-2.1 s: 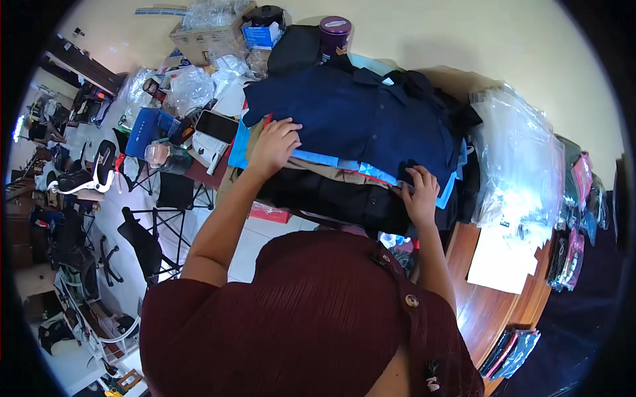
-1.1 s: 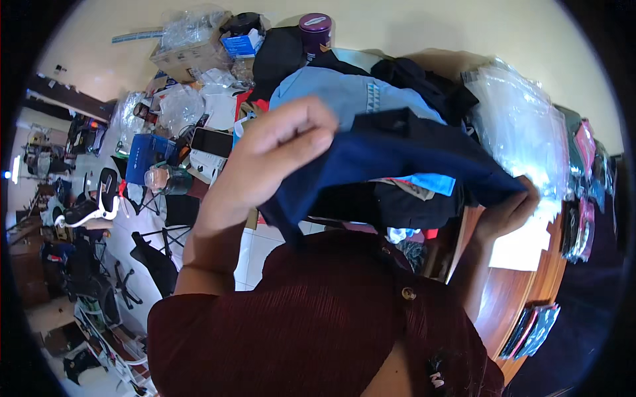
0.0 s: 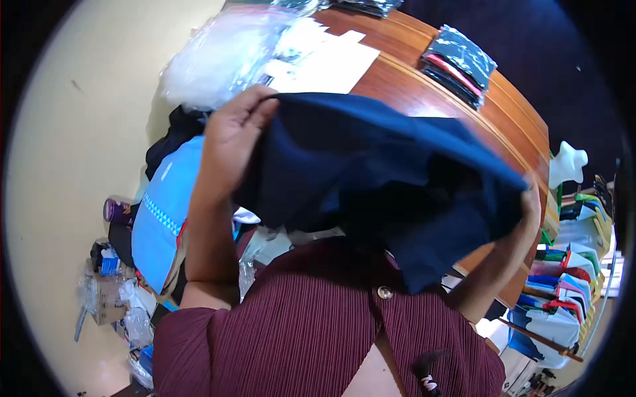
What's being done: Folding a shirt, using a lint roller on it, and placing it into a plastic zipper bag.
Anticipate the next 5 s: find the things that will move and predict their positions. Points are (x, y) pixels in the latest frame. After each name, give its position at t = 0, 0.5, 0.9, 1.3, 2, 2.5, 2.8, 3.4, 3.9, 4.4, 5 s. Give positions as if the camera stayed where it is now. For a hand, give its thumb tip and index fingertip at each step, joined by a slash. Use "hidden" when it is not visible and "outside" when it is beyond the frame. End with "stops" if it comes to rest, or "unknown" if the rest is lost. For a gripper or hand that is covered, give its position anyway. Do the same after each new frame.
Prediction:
navy blue button-up shirt: (383, 174) (432, 205) (430, 138) (426, 129) (439, 131) (440, 183) (436, 179) (469, 165) (518, 73) (425, 139) (416, 145)
left hand: (274, 102)/(281, 105) (312, 71)/(309, 71) (393, 3)/outside (350, 124)/(347, 107) (299, 20)/(307, 16) (415, 124)/(412, 109) (417, 132)/(416, 103) (408, 27)/(411, 27) outside (316, 169)/(313, 154) (343, 158)/(342, 139)
right hand: (532, 189)/(515, 177) (539, 268)/(542, 257) (562, 192)/(561, 189) (468, 195)/(479, 186) (576, 249)/(578, 242) (548, 154)/(550, 153) (541, 199)/(544, 197) (578, 183)/(578, 181) (594, 181)/(597, 177) (476, 240)/(479, 231) (459, 224)/(472, 210)

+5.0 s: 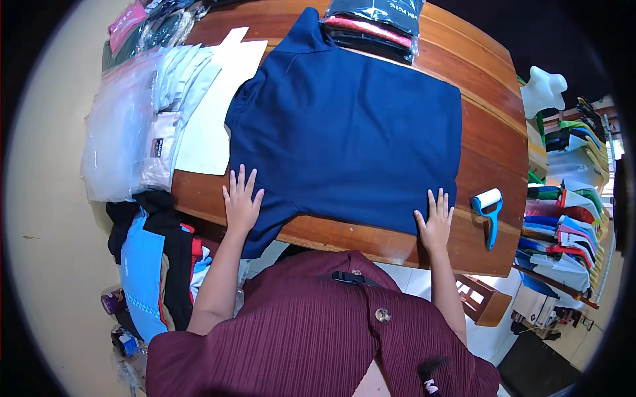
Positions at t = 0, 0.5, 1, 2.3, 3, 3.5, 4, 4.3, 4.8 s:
blue lint roller: (489, 210) (494, 210) (280, 169) (463, 110) (427, 143) (399, 168) (352, 72) (334, 107) (300, 124)
left hand: (261, 190)/(253, 169) (242, 180)/(239, 165) (242, 182)/(243, 165) (240, 119)/(240, 105) (237, 120)/(237, 105) (238, 118)/(238, 103) (244, 114)/(244, 99) stops
right hand: (419, 211)/(431, 191) (494, 214)/(496, 216) (287, 166)/(297, 160) (466, 111)/(473, 120) (441, 146)/(432, 156) (415, 177)/(407, 189) (361, 72)/(352, 80) (350, 109)/(343, 119) (318, 133)/(315, 136)

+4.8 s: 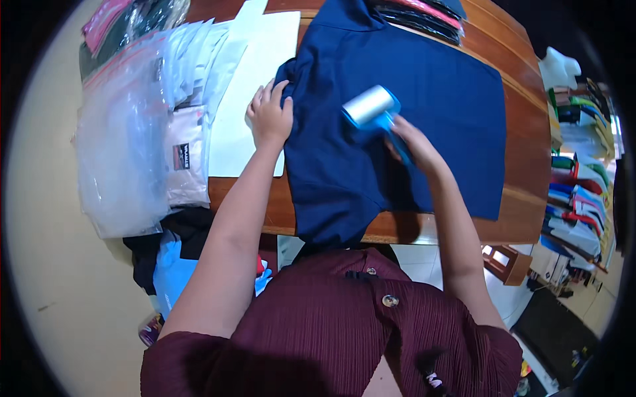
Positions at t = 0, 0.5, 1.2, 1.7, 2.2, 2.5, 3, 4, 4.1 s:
navy blue button-up shirt: (396, 124) (396, 124) (396, 124) (397, 117) (453, 132) (404, 143) (398, 142) (454, 52) (461, 46)
blue lint roller: (378, 114) (441, 162) (524, 182) (532, 191) stops
left hand: (289, 100)/(285, 82) (281, 97)/(272, 78) (265, 143)/(257, 137) (300, 196)/(288, 194) outside (271, 41)/(266, 44) (279, 181)/(252, 180) outside outside
right hand: (392, 122)/(383, 124) (453, 165)/(449, 160) (523, 189)/(526, 192) (487, 194)/(493, 189) (584, 165)/(587, 149) (522, 125)/(519, 122) (492, 171)/(505, 172) (591, 116)/(591, 113) (597, 122)/(597, 119)

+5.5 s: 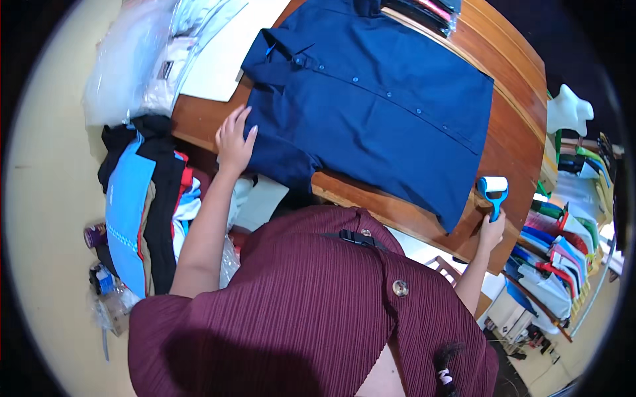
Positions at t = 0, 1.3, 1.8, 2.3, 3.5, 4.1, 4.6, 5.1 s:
blue lint roller: (494, 195) (363, 139) (405, 120) (447, 106) (417, 60) (476, 89) (430, 217) (418, 48)
left hand: (254, 130)/(246, 111) (276, 121)/(274, 99) (270, 124)/(267, 103) (269, 127)/(266, 103) (268, 128)/(265, 104) (272, 123)/(270, 101) stops
right hand: (492, 213)/(503, 211) (379, 142)/(398, 144) (419, 129)/(434, 128) (458, 108)/(470, 108) (429, 60)/(443, 59) (483, 90)/(491, 101) (437, 224)/(424, 227) (424, 43)/(414, 47)

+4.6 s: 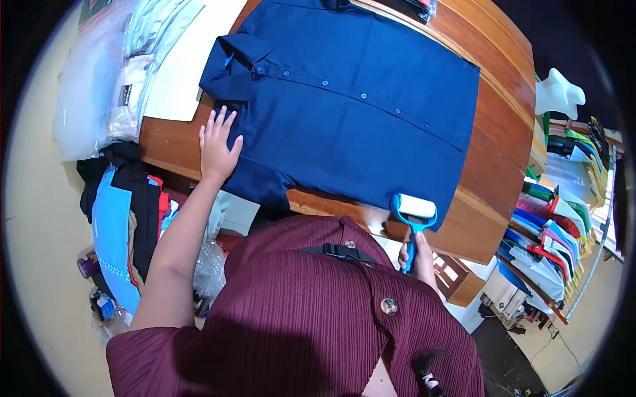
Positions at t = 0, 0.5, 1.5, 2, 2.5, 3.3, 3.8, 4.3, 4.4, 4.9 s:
navy blue button-up shirt: (346, 102) (346, 102) (346, 102) (346, 102) (346, 102) (346, 96) (357, 80) (344, 101) (346, 103) (353, 105)
blue lint roller: (413, 219) (391, 36) (301, 81) (357, 162) (382, 166) (484, 212) stops
left hand: (238, 137)/(233, 113) (242, 135)/(236, 111) (252, 155)/(240, 119) (231, 157)/(220, 120) (218, 143)/(206, 115) (215, 156)/(202, 149) unknown
right hand: (421, 225)/(408, 228) (400, 31)/(389, 35) (338, 94)/(333, 106) (386, 173)/(399, 168) (400, 170)/(411, 164) (433, 206)/(443, 211) (567, 220)/(571, 201) (450, 164)/(465, 165) (441, 188)/(458, 193) (493, 189)/(496, 174)

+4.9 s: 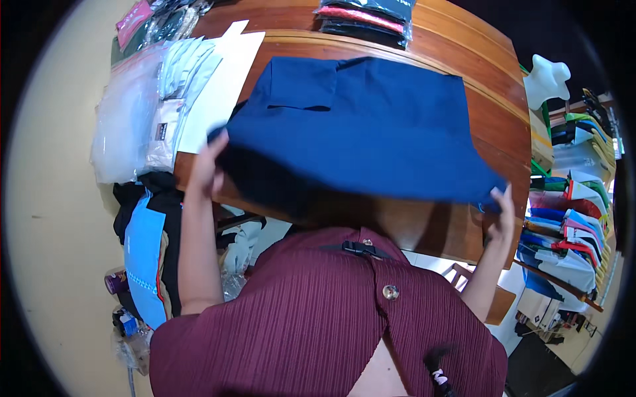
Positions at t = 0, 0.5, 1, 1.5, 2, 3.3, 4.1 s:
navy blue button-up shirt: (358, 134) outside (354, 125) (349, 141) (344, 145) stops
blue lint roller: (480, 206) (480, 206) (480, 206) (480, 206) (489, 193) (322, 110) (426, 96)
left hand: (228, 128)/(234, 122) (128, 1)/outside (242, 158)/(248, 155) (242, 196)/(238, 193) (250, 157)/(242, 139) (244, 160)/(235, 141) (242, 163)/(232, 143)
right hand: (495, 186)/(497, 172) (579, 115)/(583, 110) (461, 199)/(471, 198) (461, 225)/(471, 221) (489, 205)/(500, 200) (342, 105)/(346, 91) (444, 95)/(446, 87)

